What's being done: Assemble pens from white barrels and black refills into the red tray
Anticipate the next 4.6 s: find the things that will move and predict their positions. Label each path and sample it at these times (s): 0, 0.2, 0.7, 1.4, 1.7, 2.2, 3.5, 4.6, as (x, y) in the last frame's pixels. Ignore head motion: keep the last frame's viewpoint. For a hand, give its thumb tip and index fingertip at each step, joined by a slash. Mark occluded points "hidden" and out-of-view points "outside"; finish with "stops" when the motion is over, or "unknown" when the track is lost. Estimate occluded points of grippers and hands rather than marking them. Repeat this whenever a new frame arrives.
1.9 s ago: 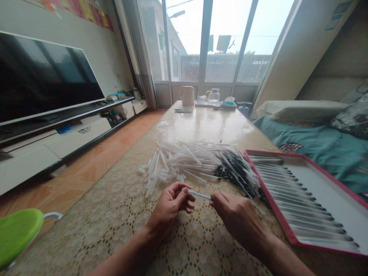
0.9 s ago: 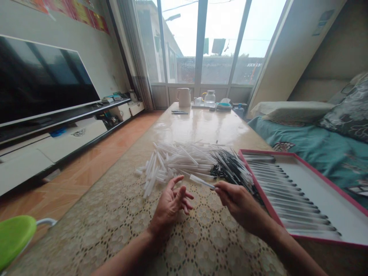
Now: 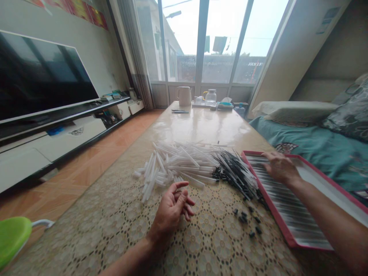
white pen barrel: (204, 179) (204, 179) (200, 179) (183, 192) (181, 191) (175, 188) (175, 185) (184, 193)
left hand: (190, 190)/(188, 184) (189, 190)/(188, 185) (188, 190)/(186, 189) (188, 191)/(191, 191) (185, 189)/(188, 192) (179, 186)/(180, 187) (174, 185)/(178, 184) (189, 190)/(191, 192)
right hand: (264, 162)/(262, 158) (262, 161)/(260, 159) (213, 181)/(212, 181) (217, 185)/(219, 190) (237, 187)/(241, 188) (224, 189)/(221, 194) (238, 193)/(235, 195) (208, 200)/(208, 199)

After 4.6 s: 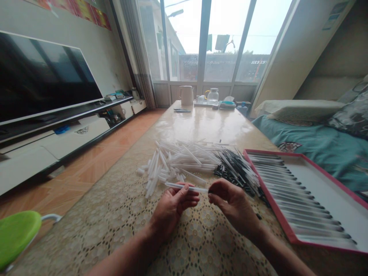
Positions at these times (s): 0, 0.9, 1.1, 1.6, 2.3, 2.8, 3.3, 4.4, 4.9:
white pen barrel: (186, 188) (188, 190) (187, 189) (188, 189) (189, 189) (188, 192) (206, 181) (202, 190) (201, 196)
left hand: (191, 186)/(193, 188) (192, 188)/(195, 190) (192, 187)/(194, 189) (191, 187)/(194, 189) (192, 188)/(196, 190) (198, 195)/(200, 196) (160, 182)/(165, 176) (184, 183)/(180, 182) (192, 190)/(190, 189)
right hand: (209, 195)/(210, 195) (211, 191)/(212, 207) (209, 194)/(209, 199) (210, 193)/(212, 205) (209, 193)/(213, 209) (207, 198)/(204, 197) (214, 190)/(211, 191) (218, 201)/(215, 201) (209, 203)/(212, 205)

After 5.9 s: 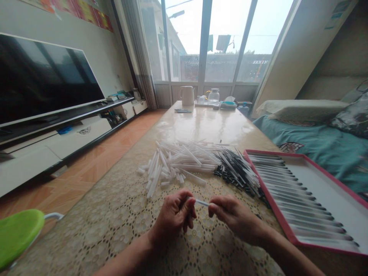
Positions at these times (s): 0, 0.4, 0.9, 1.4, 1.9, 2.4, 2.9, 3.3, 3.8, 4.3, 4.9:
white pen barrel: (202, 203) (233, 169) (266, 158) hidden hidden hidden hidden hidden hidden hidden hidden
white pen barrel: (194, 177) (194, 177) (194, 177) (194, 177) (195, 176) (183, 186) (178, 185) (178, 185) (174, 183) (174, 183) (191, 195)
black pen refill: hidden hidden hidden hidden hidden hidden hidden hidden (212, 193) (212, 196) (198, 197)
left hand: (196, 199)/(195, 207) (187, 185)/(186, 180) (178, 178)/(177, 179) (186, 184)/(186, 188) (195, 191)/(195, 188) (186, 183)/(189, 187) (183, 182)/(183, 189) (185, 183)/(184, 188) (178, 183)/(179, 184) (180, 183)/(179, 184) (195, 196)/(196, 194)
right hand: (209, 207)/(212, 221) (239, 175)/(234, 176) (272, 163)/(268, 163) (235, 167)/(233, 167) (211, 185)/(209, 186) (240, 173)/(241, 172) (240, 174)/(242, 175) (243, 176)/(244, 178) (215, 197)/(213, 199) (216, 199)/(213, 202) (224, 187)/(214, 189)

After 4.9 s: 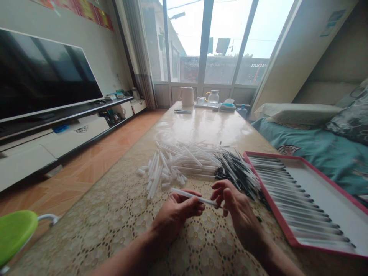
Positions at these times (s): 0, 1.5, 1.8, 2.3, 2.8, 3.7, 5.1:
white pen barrel: (194, 197) (186, 190) (186, 189) (189, 191) (189, 191) (190, 193) (213, 181)
left hand: (197, 198)/(198, 196) (192, 191)/(191, 188) (193, 191)/(192, 189) (194, 193)/(194, 191) (194, 193)/(194, 191) (195, 195)/(196, 192) (165, 189)/(170, 185)
right hand: (226, 189)/(216, 191) (210, 197)/(209, 195) (209, 197)/(209, 196) (213, 193)/(210, 201) (211, 198)/(210, 204) (211, 196)/(213, 211) (222, 193)/(218, 189)

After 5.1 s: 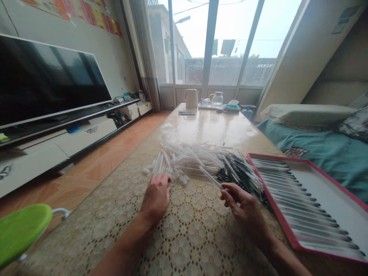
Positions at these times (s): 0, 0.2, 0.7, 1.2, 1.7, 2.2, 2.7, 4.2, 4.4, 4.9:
white pen barrel: (214, 181) (213, 186) (209, 191) (208, 194) (206, 202) (208, 207) (270, 164) hidden hidden hidden
white pen barrel: hidden hidden hidden hidden hidden hidden hidden (198, 164) (189, 187) (187, 186)
left hand: (168, 187)/(173, 184) (174, 185)/(178, 184) (193, 188)/(191, 189) (194, 189)/(192, 191) (198, 196)/(197, 199) (202, 202)/(202, 203) (192, 185)/(190, 181) (191, 185)/(191, 182) (191, 185)/(191, 180) (187, 181)/(187, 185)
right hand: (223, 193)/(219, 189) (226, 193)/(223, 192) (229, 198)/(224, 197) (225, 200)/(221, 200) (214, 209)/(216, 215) (212, 211)/(215, 223) (276, 172)/(270, 169) (209, 173)/(211, 175) (210, 192)/(211, 193) (235, 182)/(238, 184)

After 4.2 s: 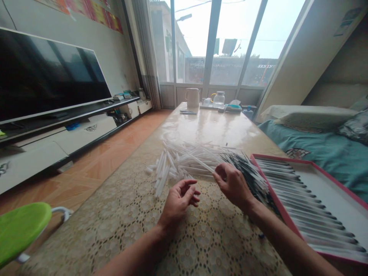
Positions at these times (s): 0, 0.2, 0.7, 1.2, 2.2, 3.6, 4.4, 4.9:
white pen barrel: (203, 164) (195, 187) (193, 187) (188, 185) (197, 190) stops
black pen refill: hidden hidden hidden (241, 176) (203, 192) hidden hidden hidden
left hand: (197, 186)/(196, 182) (197, 186)/(197, 181) (193, 181)/(192, 185) (190, 183)/(188, 183) (200, 189)/(204, 189) stops
right hand: (214, 174)/(216, 176) (217, 193)/(217, 194) (240, 182)/(243, 185) (245, 182)/(245, 183) (225, 195)/(217, 189) (219, 197)/(218, 197) (219, 192)/(216, 203) (217, 197)/(216, 204)

